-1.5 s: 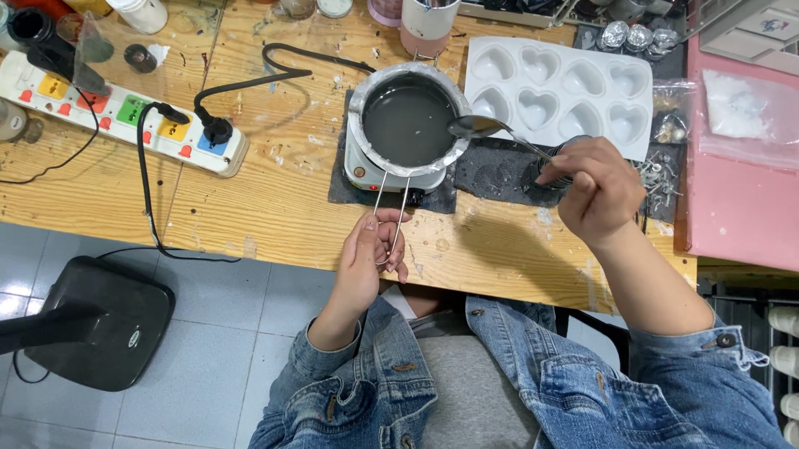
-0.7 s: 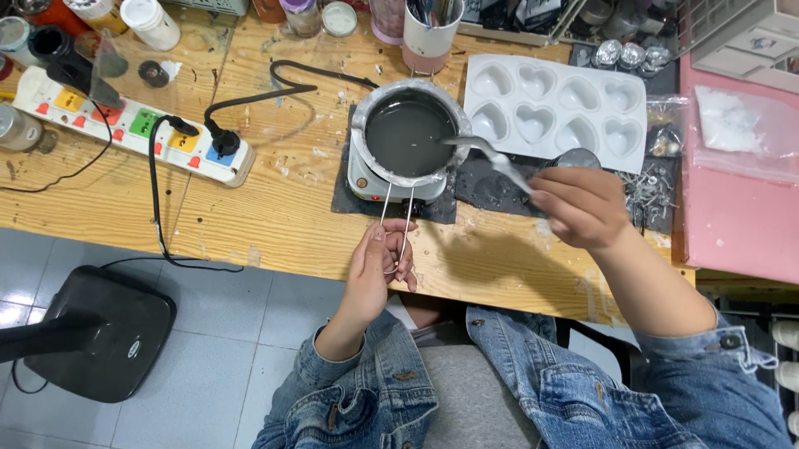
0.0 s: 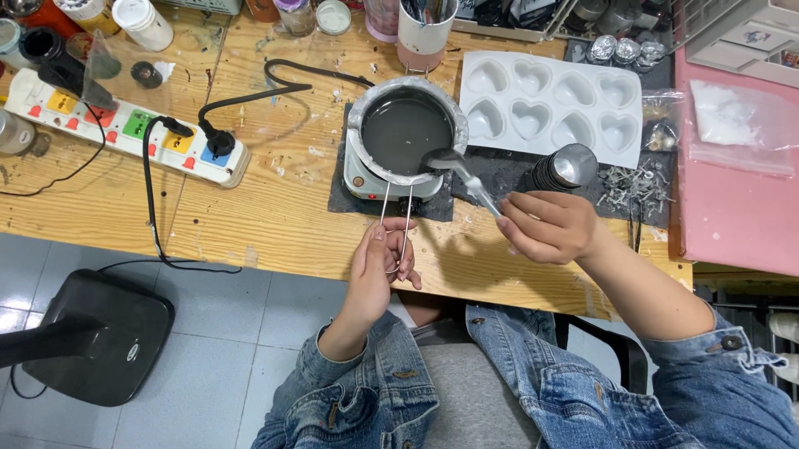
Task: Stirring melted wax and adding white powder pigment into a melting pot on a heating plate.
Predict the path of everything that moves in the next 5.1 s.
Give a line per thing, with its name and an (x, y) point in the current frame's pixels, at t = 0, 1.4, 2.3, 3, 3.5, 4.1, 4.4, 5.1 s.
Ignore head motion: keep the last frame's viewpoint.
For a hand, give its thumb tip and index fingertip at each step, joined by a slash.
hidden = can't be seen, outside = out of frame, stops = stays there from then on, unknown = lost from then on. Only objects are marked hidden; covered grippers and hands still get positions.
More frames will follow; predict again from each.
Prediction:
metal spoon: (471, 183) (437, 137) (448, 143) (464, 134) (442, 153) (463, 145) (451, 159) (466, 157)
left hand: (377, 226)/(411, 227) (391, 234)/(421, 226) (436, 248)/(437, 233) (436, 249)/(440, 235) (438, 253)/(442, 237) stops
right hand: (502, 238)/(506, 218) (469, 110)/(455, 124) (490, 123)/(479, 130) (506, 125)/(498, 126) (502, 134)/(484, 142) (484, 154)/(472, 149) (499, 155)/(484, 155) (496, 163)/(488, 162)

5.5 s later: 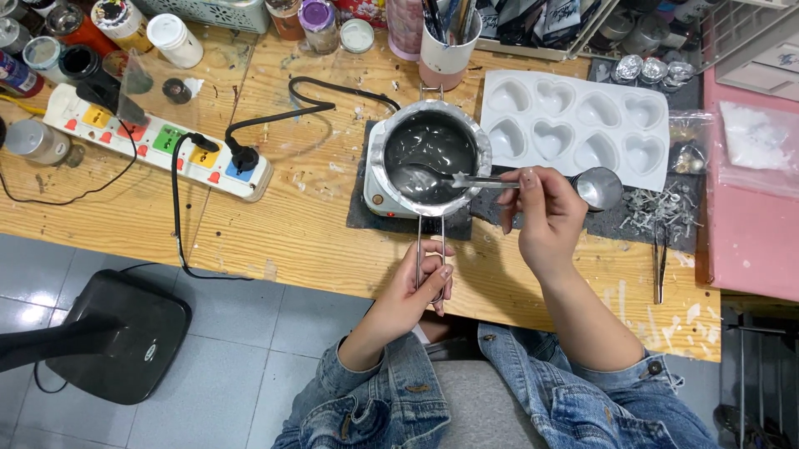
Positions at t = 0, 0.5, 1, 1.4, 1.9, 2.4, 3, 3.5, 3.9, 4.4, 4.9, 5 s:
metal spoon: (462, 181) (472, 190) (468, 193) (467, 196) (471, 181) (473, 183) (473, 181) (471, 180) (471, 180) (474, 178) (530, 170) (574, 170)
right hand: (526, 176)/(506, 180) (545, 190)/(528, 190) (534, 206)/(518, 206) (525, 218)/(514, 214) (544, 172)/(523, 176) (547, 180)/(527, 180) (548, 174)/(529, 177) (542, 172)/(522, 176) (551, 169)/(530, 173) (554, 165)/(533, 169) (621, 162)/(595, 165) (672, 171)/(643, 173)

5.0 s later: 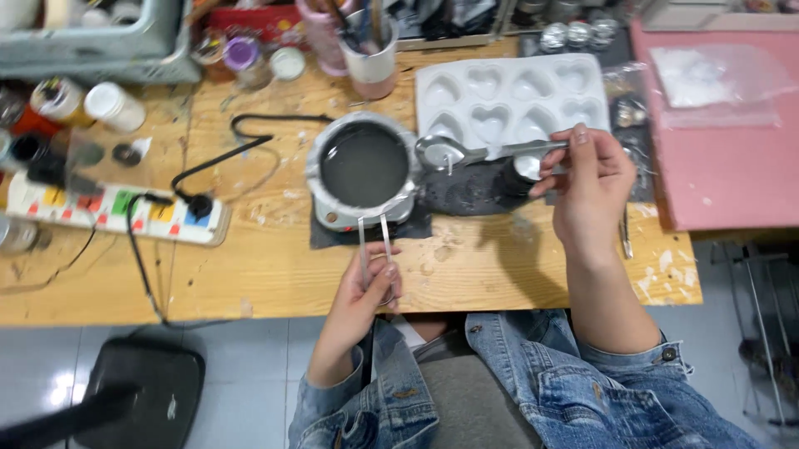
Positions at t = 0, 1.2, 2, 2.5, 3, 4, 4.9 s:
metal spoon: (494, 152) (465, 146) (388, 191) (398, 158) (386, 173) (405, 185) (400, 173)
left hand: (391, 268)/(397, 252) (387, 274)/(391, 260) (397, 284)/(400, 267) stops
right hand: (580, 133)/(557, 140) (555, 159)/(543, 154) (437, 170)/(425, 178) (458, 153)/(448, 158) (421, 159)/(412, 161) (439, 169)/(432, 175) (422, 171)/(423, 173)

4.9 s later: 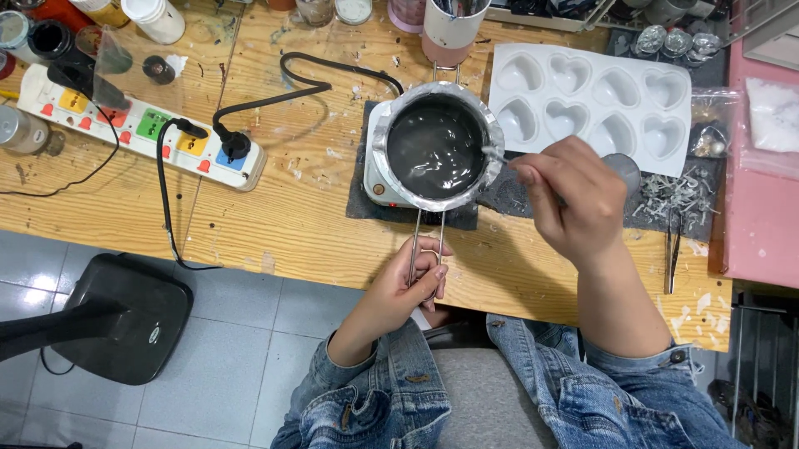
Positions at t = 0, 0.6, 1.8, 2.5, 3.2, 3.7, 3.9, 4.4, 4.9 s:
metal spoon: (494, 155) (479, 149) (483, 137) (469, 157) (473, 114) (479, 141) (477, 133) (469, 113) (467, 156)
left hand: (443, 269)/(449, 253) (443, 268)/(449, 251) (447, 265)/(451, 251) (448, 269)/(451, 253) (441, 265)/(444, 256) (438, 265)/(440, 253) (439, 263)/(443, 250) (422, 257)/(433, 247) (421, 259)/(429, 246)
right hand: (523, 158)/(520, 160) (562, 135)/(539, 141) (541, 149)/(524, 145) (545, 143)/(521, 147) (507, 132)/(506, 122) (522, 125)/(523, 130) (511, 108)/(509, 111) (547, 100)/(526, 104) (513, 140)/(501, 146)

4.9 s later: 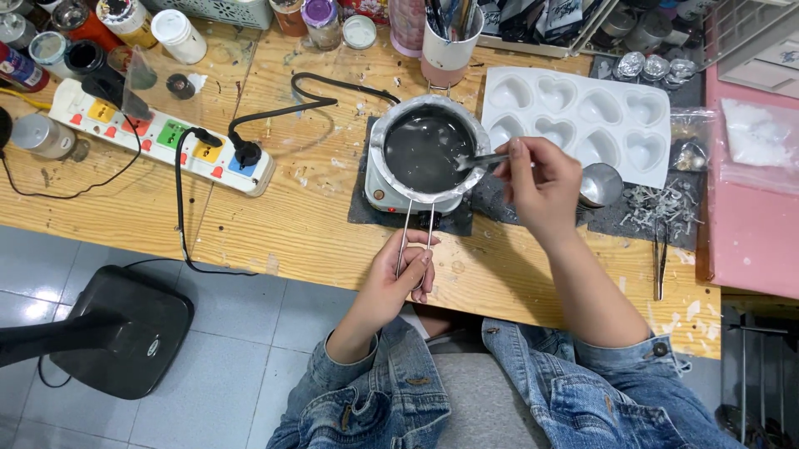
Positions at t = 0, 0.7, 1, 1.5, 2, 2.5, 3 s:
metal spoon: (469, 162) (478, 125) (463, 155) stops
left hand: (427, 256)/(435, 245) (420, 254)/(428, 245) (423, 257)/(427, 245) (417, 251)/(424, 241) (413, 247)/(422, 238) stops
right hand: (511, 146)/(500, 151) (518, 114)/(507, 118) (511, 129)/(498, 139) (500, 161)/(489, 152) (443, 244)/(431, 220) (434, 241)/(412, 216) (432, 240)/(419, 219)

